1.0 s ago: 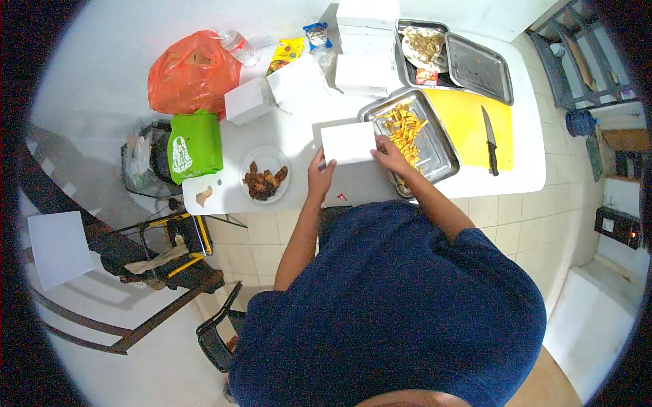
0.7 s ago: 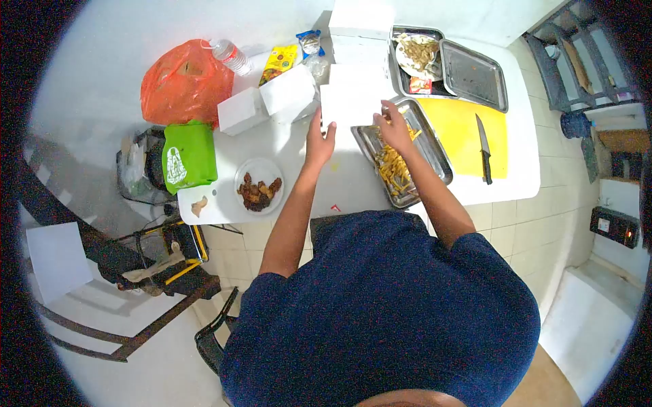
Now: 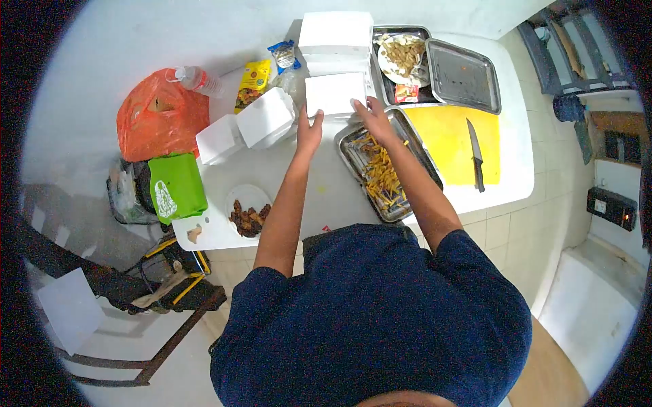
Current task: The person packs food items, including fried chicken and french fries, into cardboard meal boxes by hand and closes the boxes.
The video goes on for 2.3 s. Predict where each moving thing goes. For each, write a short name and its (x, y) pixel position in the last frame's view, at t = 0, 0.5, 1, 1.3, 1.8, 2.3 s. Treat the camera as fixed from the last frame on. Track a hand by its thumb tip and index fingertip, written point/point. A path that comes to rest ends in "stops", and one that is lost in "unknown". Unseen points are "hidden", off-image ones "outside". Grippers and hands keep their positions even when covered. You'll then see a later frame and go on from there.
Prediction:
white cardboard meal box: (335, 95) (346, 109) (328, 173) (304, 198) (269, 210) (222, 191)
left hand: (322, 111)/(307, 102) (334, 131)/(319, 122) (323, 189)/(300, 175) (275, 214)/(286, 197) (249, 225)/(251, 216) (213, 212)/(219, 203)
right hand: (357, 102)/(365, 100) (370, 119)/(373, 113) (351, 177)/(352, 162) (324, 198)/(325, 183) (284, 207)/(291, 202) (228, 183)/(240, 177)

